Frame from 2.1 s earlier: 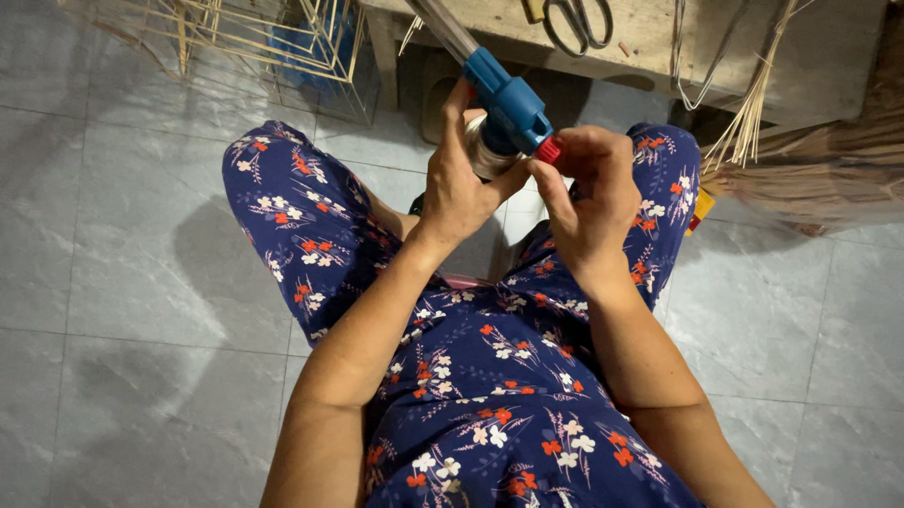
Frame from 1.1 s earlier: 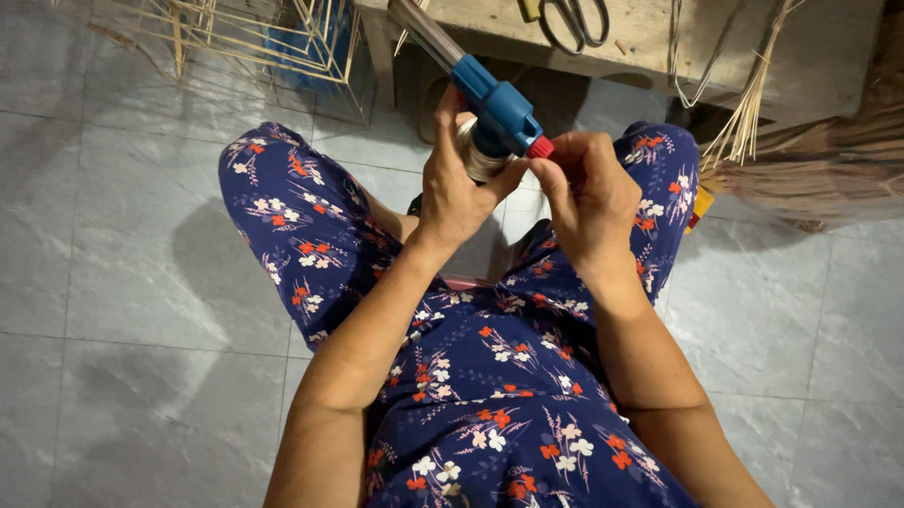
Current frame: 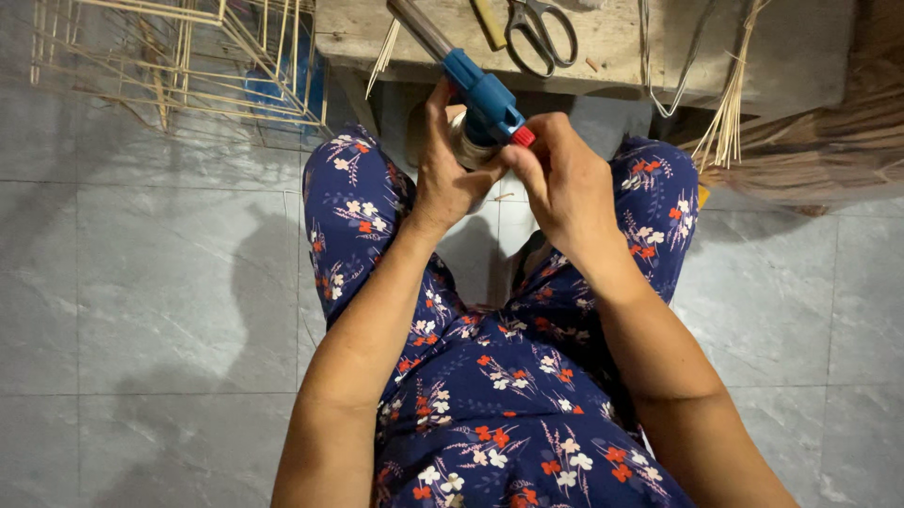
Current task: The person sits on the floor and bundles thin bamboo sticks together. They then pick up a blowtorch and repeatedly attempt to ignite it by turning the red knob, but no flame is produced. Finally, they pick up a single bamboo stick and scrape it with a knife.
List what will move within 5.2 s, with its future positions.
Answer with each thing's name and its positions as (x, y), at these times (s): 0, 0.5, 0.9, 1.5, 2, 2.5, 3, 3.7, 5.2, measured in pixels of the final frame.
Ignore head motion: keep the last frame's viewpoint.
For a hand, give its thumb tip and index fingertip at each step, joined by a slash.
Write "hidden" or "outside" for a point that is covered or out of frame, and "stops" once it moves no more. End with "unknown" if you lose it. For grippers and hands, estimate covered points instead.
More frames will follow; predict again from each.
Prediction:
left hand: (516, 154)/(446, 72) (517, 146)/(446, 70) (515, 144)/(450, 66) (517, 142)/(447, 63) (513, 135)/(448, 62) stops
right hand: (511, 150)/(532, 140) (511, 138)/(527, 147) (512, 137)/(528, 138) (511, 136)/(529, 123) (504, 140)/(520, 139) (513, 134)/(519, 142) (501, 140)/(521, 133) (513, 132)/(511, 143) (509, 137)/(501, 160)

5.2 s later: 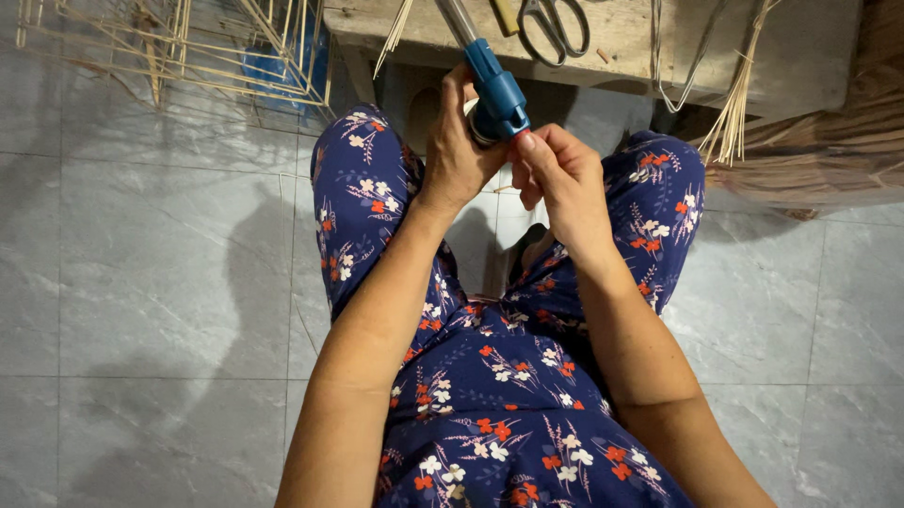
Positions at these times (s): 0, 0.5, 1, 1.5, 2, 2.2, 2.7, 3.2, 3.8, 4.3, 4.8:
blue blowtorch with red knob and gas canister: (494, 107) (489, 105) (491, 106) (490, 109) (494, 112) (494, 116) (496, 129) (518, 149) (528, 144) stops
left hand: (529, 129)/(473, 57) (526, 125)/(467, 55) (527, 125)/(470, 59) (520, 123)/(462, 61) (528, 128)/(477, 65) (525, 129)/(480, 68) (528, 141)/(455, 51) (535, 194)/(487, 64) (519, 220)/(490, 106) (514, 211)/(513, 140) (518, 210)/(512, 141)
right hand: (527, 135)/(517, 158) (507, 135)/(522, 141) (515, 138)/(514, 158) (501, 146)/(524, 140) (508, 155)/(524, 156) (504, 158)/(519, 160) (497, 185)/(538, 103) (483, 196)/(504, 106) (494, 178)/(516, 97) (489, 177)/(509, 131) (490, 171)/(509, 118)

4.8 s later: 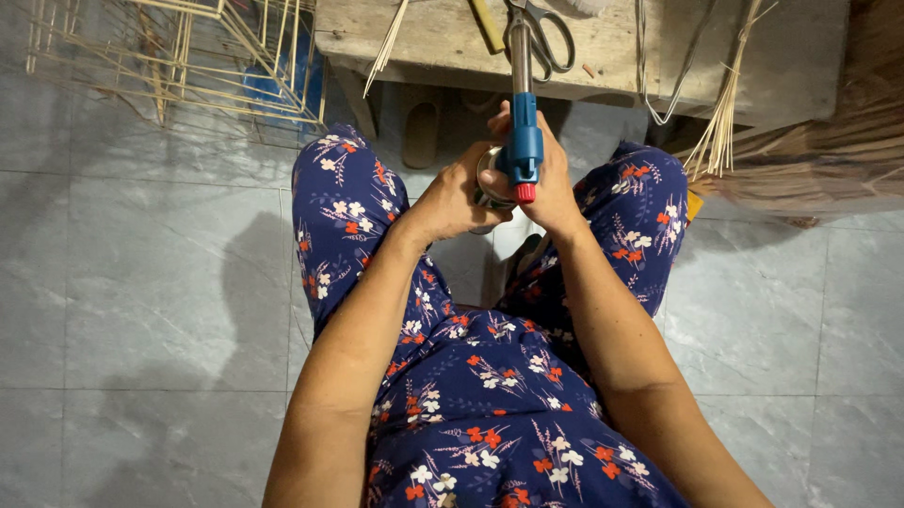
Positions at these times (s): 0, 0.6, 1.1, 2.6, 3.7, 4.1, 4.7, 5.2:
blue blowtorch with red knob and gas canister: (518, 151) (498, 129) (495, 118) (489, 110) (526, 142) (523, 143) (503, 128) (494, 124)
left hand: (509, 213)/(502, 147) (503, 192)/(484, 124) (515, 173)/(474, 100) (504, 162)/(466, 93) (518, 202)/(508, 126) (518, 204)/(506, 118) (516, 187)/(468, 83) (523, 176)/(469, 83)
right hand: (479, 176)/(497, 124) (491, 182)/(524, 111) (504, 153)/(537, 136) (507, 137)/(529, 129) (485, 175)/(504, 104) (482, 169)/(498, 129) (498, 178)/(536, 125) (503, 162)/(530, 147)

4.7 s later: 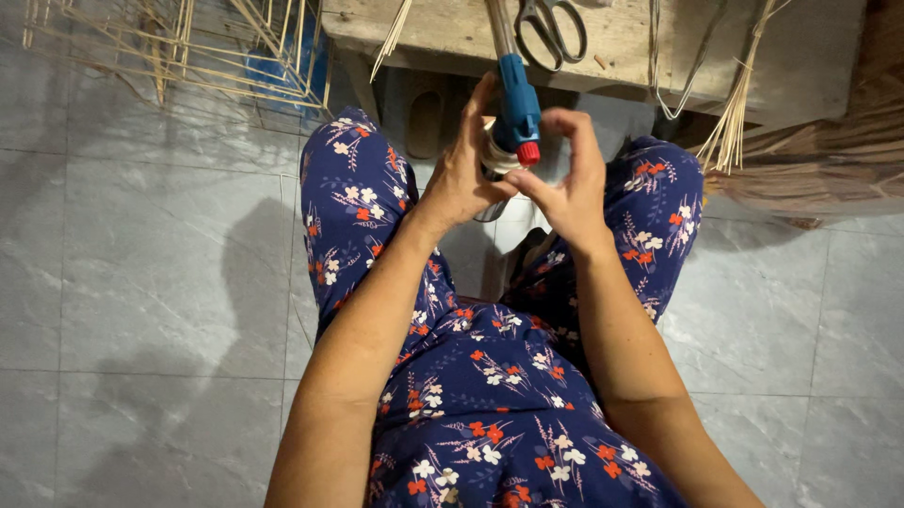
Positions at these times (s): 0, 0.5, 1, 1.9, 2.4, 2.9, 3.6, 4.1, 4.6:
blue blowtorch with red knob and gas canister: (513, 121) (504, 117) (493, 111) (486, 106) stops
left hand: (524, 182)/(479, 74) (531, 172)/(479, 74) (525, 160)/(462, 71) (518, 149)/(445, 74) stops
right hand: (506, 173)/(547, 120) (512, 157)/(540, 142) (509, 150)/(540, 136) (512, 142)/(538, 129) (511, 140)/(537, 129) (510, 142)/(537, 123) (511, 133)/(532, 130) (508, 134)/(532, 122) (512, 132)/(535, 121)

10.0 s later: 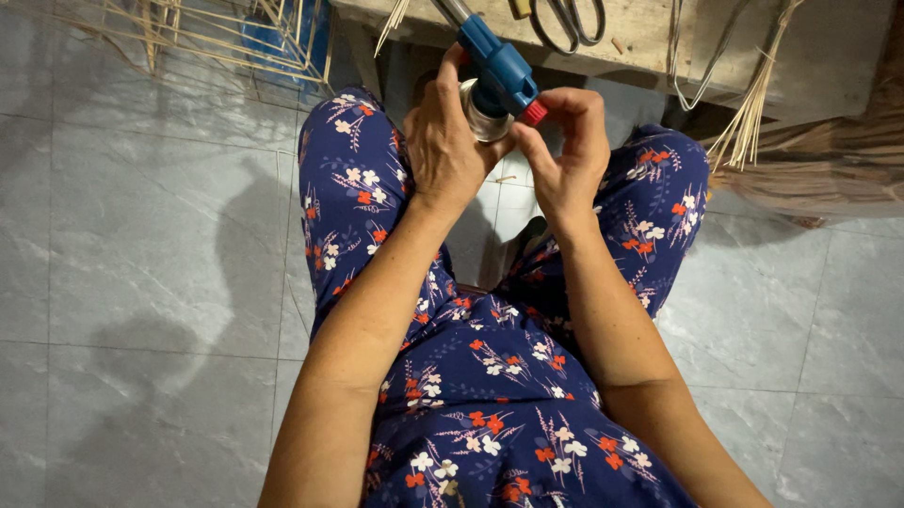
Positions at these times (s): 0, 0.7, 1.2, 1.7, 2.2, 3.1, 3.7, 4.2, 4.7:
left hand: (527, 125)/(452, 46) (526, 126)/(454, 45) (526, 128)/(455, 45) (527, 129)/(455, 46) (527, 125)/(452, 47) (527, 127)/(454, 48) (524, 129)/(457, 47) (533, 131)/(474, 44) (526, 122)/(460, 44)
right hand: (517, 125)/(550, 99) (525, 114)/(549, 104) (525, 113)/(549, 101) (527, 115)/(550, 101) (517, 123)/(551, 98) (519, 119)/(546, 104) (533, 113)/(552, 110) (529, 121)/(554, 112) (525, 124)/(551, 110)

